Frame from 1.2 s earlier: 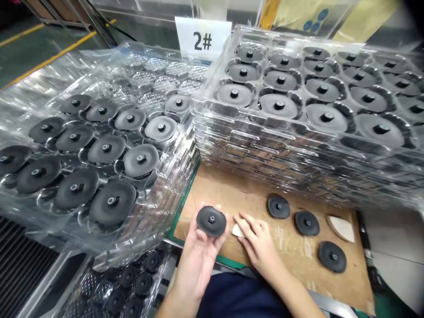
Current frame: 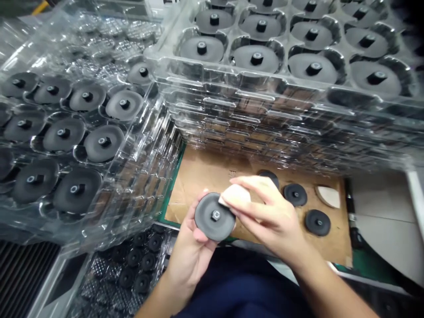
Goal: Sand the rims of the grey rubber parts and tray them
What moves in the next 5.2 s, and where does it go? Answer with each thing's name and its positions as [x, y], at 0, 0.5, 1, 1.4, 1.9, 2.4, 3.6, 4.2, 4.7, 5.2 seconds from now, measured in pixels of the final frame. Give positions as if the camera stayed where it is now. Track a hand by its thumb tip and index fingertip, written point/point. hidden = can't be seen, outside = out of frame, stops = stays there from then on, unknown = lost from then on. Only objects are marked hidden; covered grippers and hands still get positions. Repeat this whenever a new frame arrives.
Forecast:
grey rubber disc: [215, 216] [226, 235] [241, 239] [249, 241] [251, 246] [246, 229] [257, 241] [274, 256] [272, 255] [269, 253]
white wedge-shaped sanding pad: [235, 197] [256, 227] [263, 264] [271, 244] [268, 243] [285, 241] [269, 260] [291, 239] [278, 225] hidden
left hand: [205, 228]/[203, 196] [214, 245]/[219, 206] [243, 275]/[224, 212] [258, 278]/[229, 216] [260, 261]/[234, 213] [245, 244]/[233, 203] [274, 251]/[261, 219] [285, 269]/[269, 224] unknown
right hand: [239, 214]/[225, 209] [259, 234]/[239, 228] [267, 264]/[252, 250] [270, 267]/[255, 255] [280, 253]/[263, 240] [288, 248]/[276, 238] [284, 264]/[263, 256] [318, 269]/[285, 260] [297, 235]/[273, 229] [260, 230]/[252, 217]

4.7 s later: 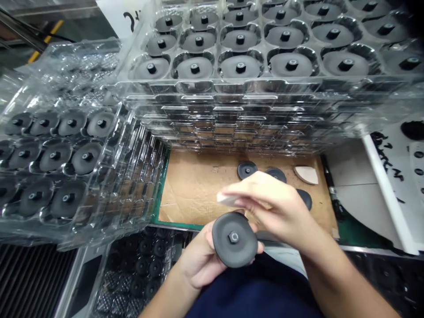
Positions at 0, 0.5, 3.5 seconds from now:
right hand: [240, 204]/[223, 203] [242, 216]/[236, 206] [228, 204]/[206, 211]

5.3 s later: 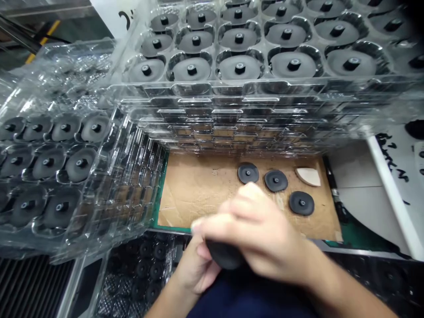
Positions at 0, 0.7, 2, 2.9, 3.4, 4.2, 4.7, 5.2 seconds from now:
grey rubber disc: [225, 247] [218, 227] [229, 241] [214, 220] [222, 229] [218, 233] [227, 238] [220, 236]
white wedge-shaped sanding pad: hidden [238, 203] [227, 211] [221, 245] [223, 208] [230, 215] [234, 219] [213, 215]
left hand: [215, 237]/[232, 218] [201, 236]/[221, 205] [225, 264]/[230, 214] [224, 225]/[219, 198] [222, 238]/[223, 202] [212, 243]/[220, 208] [226, 245]/[230, 212] [211, 248]/[224, 209]
right hand: [224, 233]/[201, 235] [240, 210]/[235, 198] [235, 216]/[215, 216] [218, 238]/[200, 239] [244, 227]/[224, 226] [241, 216]/[233, 215] [237, 223]/[217, 219] [235, 222]/[214, 218]

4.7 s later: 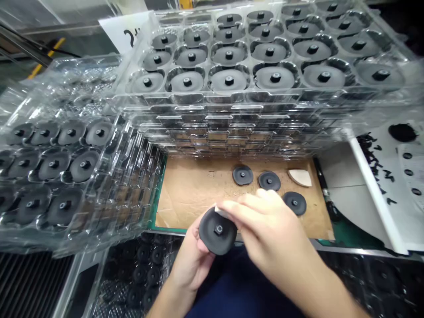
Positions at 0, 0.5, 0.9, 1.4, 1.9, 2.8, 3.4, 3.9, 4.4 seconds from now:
grey rubber disc: [217, 231] [210, 229] [198, 220] [206, 231] [207, 227] [209, 221] [214, 226] hidden hidden
white wedge-shaped sanding pad: [222, 211] [202, 209] [227, 223] [197, 222] [210, 202] [229, 205] [249, 191] [209, 211] hidden
left hand: [214, 235]/[221, 208] [200, 237]/[216, 206] [183, 231]/[200, 198] [207, 226]/[211, 204] unknown
right hand: [224, 214]/[207, 212] [222, 213]/[204, 211] [229, 215]/[224, 215] [204, 230]/[188, 226] [230, 207]/[210, 208] [234, 212]/[230, 202] [245, 200]/[235, 189] [213, 232]/[196, 234] [216, 216]/[198, 224]

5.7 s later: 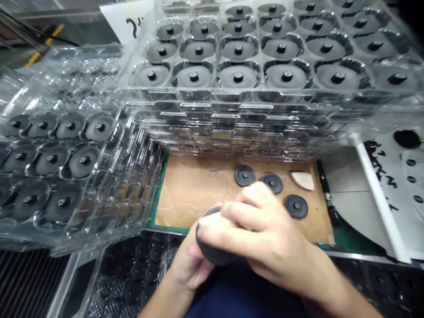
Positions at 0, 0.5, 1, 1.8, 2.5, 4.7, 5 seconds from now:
grey rubber disc: hidden [193, 224] [186, 237] hidden hidden outside hidden
white wedge-shaped sanding pad: [211, 222] [234, 209] [169, 252] [218, 202] [219, 198] stops
right hand: [225, 224]/[208, 230] [234, 207]/[227, 203] [192, 242]/[176, 246] [224, 207]/[216, 207] [199, 267]/[192, 256] outside outside/[369, 272]

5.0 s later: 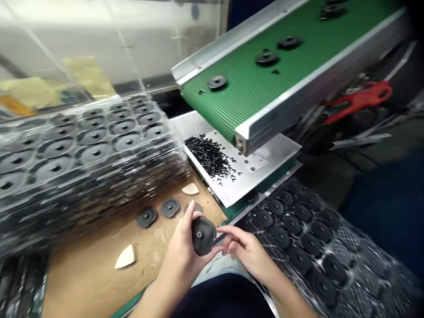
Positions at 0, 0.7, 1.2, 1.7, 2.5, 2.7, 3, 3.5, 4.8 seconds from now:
white wedge-shaped sanding pad: [126, 257] [126, 257] [122, 270] [134, 264] [106, 278] [105, 311] outside outside [163, 257]
grey rubber disc: [203, 235] outside outside outside outside outside outside outside [50, 299]
left hand: [216, 241]/[191, 201] outside/[96, 304] outside/[60, 310] outside/[38, 308] outside outside outside outside [27, 317]/[50, 284]
right hand: [228, 237]/[219, 234] [75, 299]/[102, 305] [87, 289]/[94, 288] [106, 277]/[109, 271] [65, 310]/outside outside outside outside [132, 250]/[137, 255]

